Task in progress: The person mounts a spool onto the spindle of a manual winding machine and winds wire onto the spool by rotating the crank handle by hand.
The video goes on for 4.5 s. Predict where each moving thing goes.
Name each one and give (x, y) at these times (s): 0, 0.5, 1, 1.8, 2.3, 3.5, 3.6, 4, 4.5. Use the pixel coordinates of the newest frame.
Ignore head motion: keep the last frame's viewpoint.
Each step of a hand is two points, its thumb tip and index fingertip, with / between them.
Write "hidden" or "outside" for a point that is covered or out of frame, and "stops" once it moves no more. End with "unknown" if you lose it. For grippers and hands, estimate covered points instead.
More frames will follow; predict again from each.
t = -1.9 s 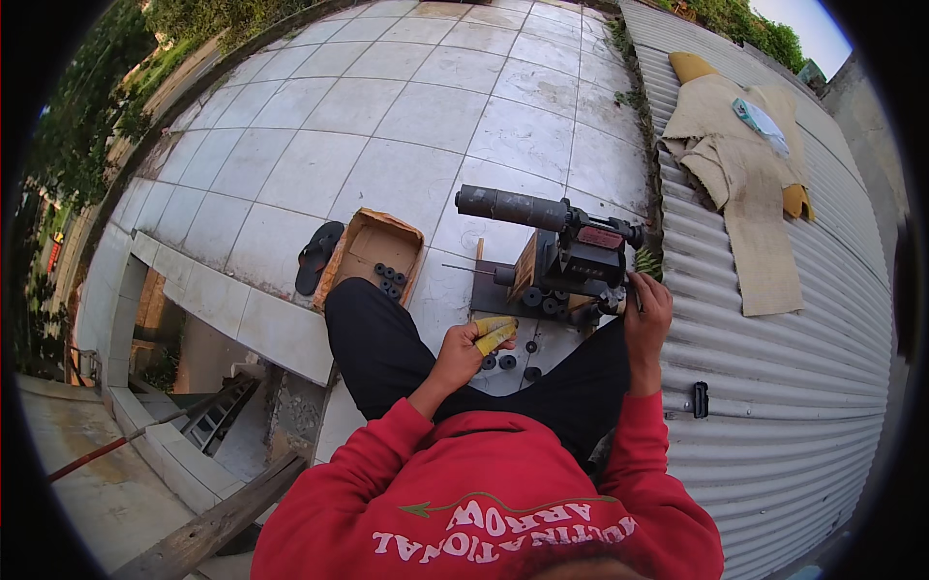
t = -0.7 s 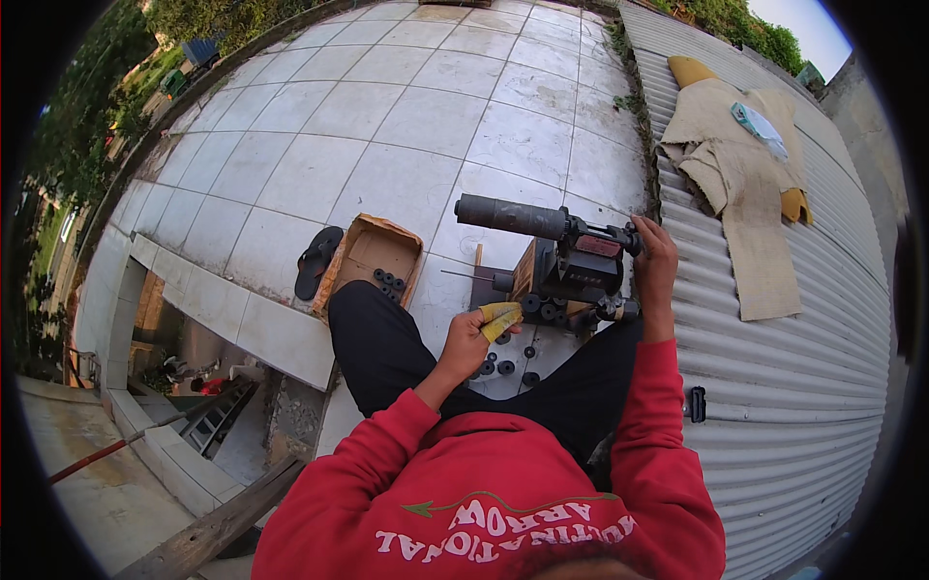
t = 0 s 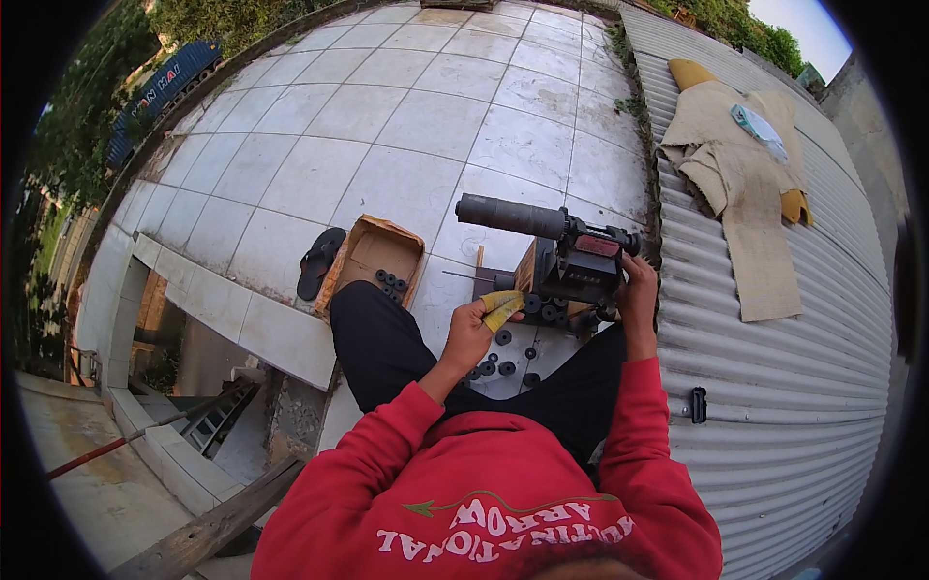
winding machine crank handle: (624, 271) (627, 300) (635, 295) (635, 280) (645, 260) (640, 278) (646, 265) (631, 259) (636, 291)
left hand: (510, 311)/(517, 297) (513, 302)/(520, 290) (510, 298)/(518, 284) (519, 266)/(528, 252) (522, 259)/(532, 246) (516, 268)/(523, 253) (517, 269)/(524, 254) (521, 271)/(527, 256) (521, 276)/(524, 262)
right hand: (617, 269)/(619, 257) (620, 293)/(622, 277) (636, 286)/(636, 269) (640, 275)/(640, 261) (645, 247)/(645, 229) (642, 276)/(641, 260) (647, 257)/(645, 240) (624, 252)/(626, 237) (637, 286)/(638, 267)

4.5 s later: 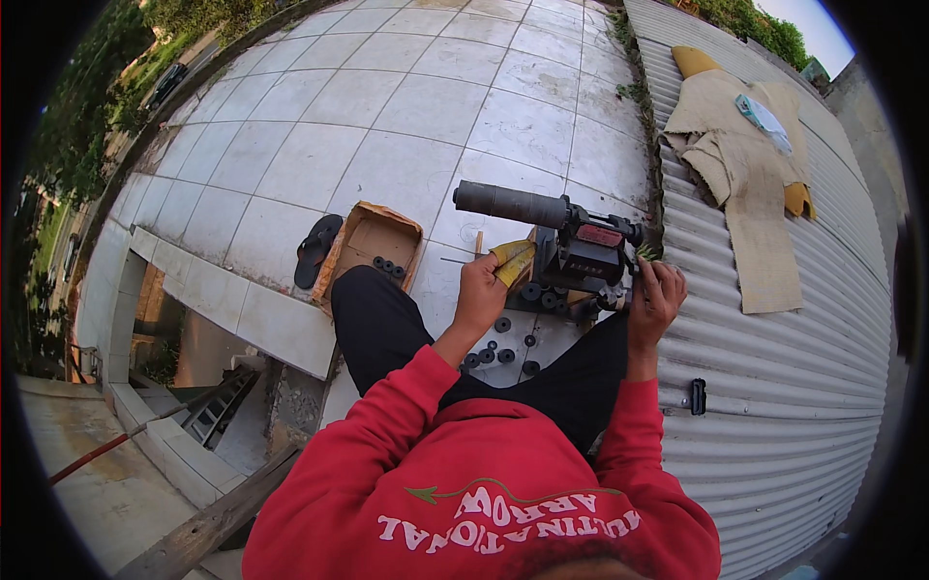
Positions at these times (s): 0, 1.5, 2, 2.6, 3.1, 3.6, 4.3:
winding machine crank handle: (637, 281) (630, 244) (637, 285) (630, 250) (641, 279) (629, 239) (650, 254)
left hand: (520, 264)/(524, 250) (521, 277)/(526, 262) (525, 279)/(529, 264) (528, 284)/(533, 267) stops
right hand: (638, 276)/(640, 257) (623, 240)/(626, 216) (634, 281)/(638, 263) (623, 243)/(626, 222) (638, 273)/(642, 255) (622, 239)/(626, 216) (647, 246)/(651, 223)

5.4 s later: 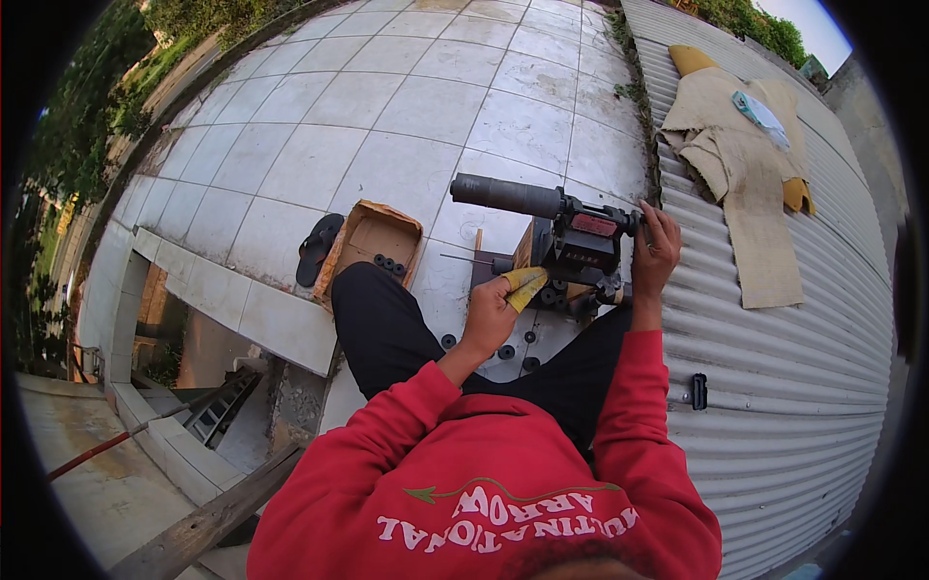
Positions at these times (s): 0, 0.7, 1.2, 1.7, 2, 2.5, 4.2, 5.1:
winding machine crank handle: (644, 232) (622, 280) (647, 240) (613, 263) (631, 281) (625, 227) (644, 250) (628, 282)
left hand: (533, 290)/(537, 275) (532, 288)/(536, 273) (524, 290)/(529, 275) (521, 286)/(526, 270) (519, 283)/(526, 268) (517, 281)/(523, 265) stops
right hand: (640, 224)/(644, 203) (615, 275)/(620, 257) (645, 229)/(646, 206) (609, 259)/(612, 244) (624, 273)/(630, 255) (618, 222)/(622, 204) (638, 244)/(642, 223) (622, 276)/(626, 257)

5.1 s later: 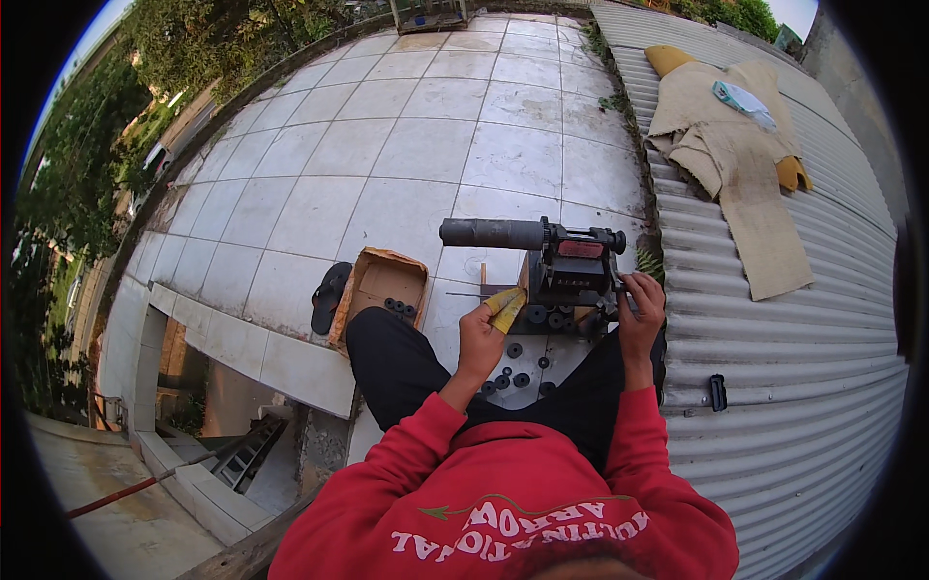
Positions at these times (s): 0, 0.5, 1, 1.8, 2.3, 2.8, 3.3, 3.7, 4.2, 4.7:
winding machine crank handle: (629, 297) (630, 237) (622, 294) (624, 256) (634, 290) (619, 243) (629, 295) (635, 240) (622, 284) (642, 270)
right hand: (623, 292)/(624, 273) (622, 234)/(623, 211) (615, 289)/(616, 272) (615, 253)/(615, 234) (629, 284)/(630, 264) (615, 242)/(617, 221) (624, 289)/(627, 269) (628, 236)/(629, 212) (614, 281)/(615, 263) (634, 264)/(635, 243)

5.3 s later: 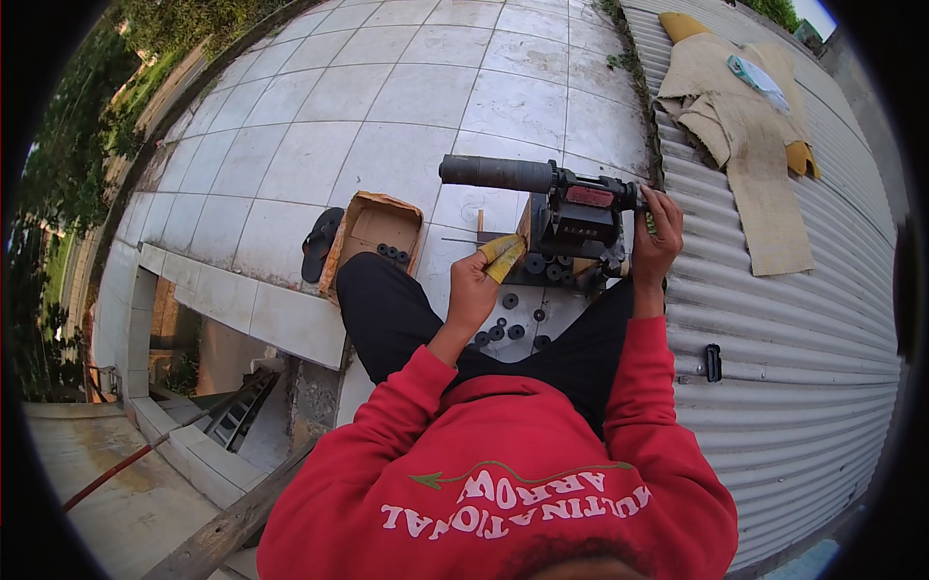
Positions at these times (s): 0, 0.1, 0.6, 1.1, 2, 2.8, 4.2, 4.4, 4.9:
winding machine crank handle: (649, 220) (649, 221) (649, 220) (642, 193) (628, 249) (627, 254) (621, 270) stops
small black spool: hidden hidden hidden hidden hidden hidden (398, 232) (398, 235) (479, 289)
left hand: (512, 259)/(516, 241) (512, 261)/(516, 244) (510, 279)/(515, 263) (513, 274)/(517, 259) (516, 243)/(518, 226) (511, 227)/(517, 212) (447, 233)/(446, 225) (447, 242)/(448, 233) (475, 266)/(482, 253)
right hand: (640, 208)/(643, 187) (640, 208)/(644, 187) (640, 209)/(643, 187) (635, 186)/(636, 161) (618, 239)/(622, 221) (622, 243)/(623, 227) (432, 255)/(436, 242) (427, 269)/(431, 259) (492, 310)/(497, 288)

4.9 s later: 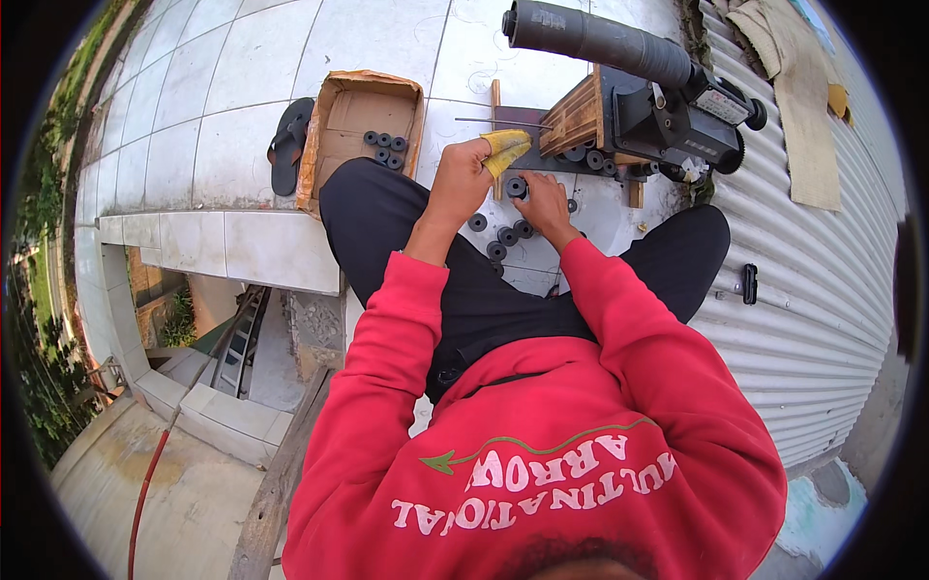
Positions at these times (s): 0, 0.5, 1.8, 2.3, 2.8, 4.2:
winding machine crank handle: (675, 171) (675, 171) (675, 171) (675, 171) hidden (694, 171)
left hand: (508, 156)/(516, 138) (511, 176)/(518, 158) (573, 223)/(580, 202) (562, 226)/(573, 214) (567, 228)/(577, 213) (556, 211)/(571, 197)
right hand: (514, 200)/(518, 173) (545, 190)/(540, 171) (568, 237)/(557, 232) (567, 244)/(557, 242) (677, 224)/(662, 218) (705, 172)/(706, 156)

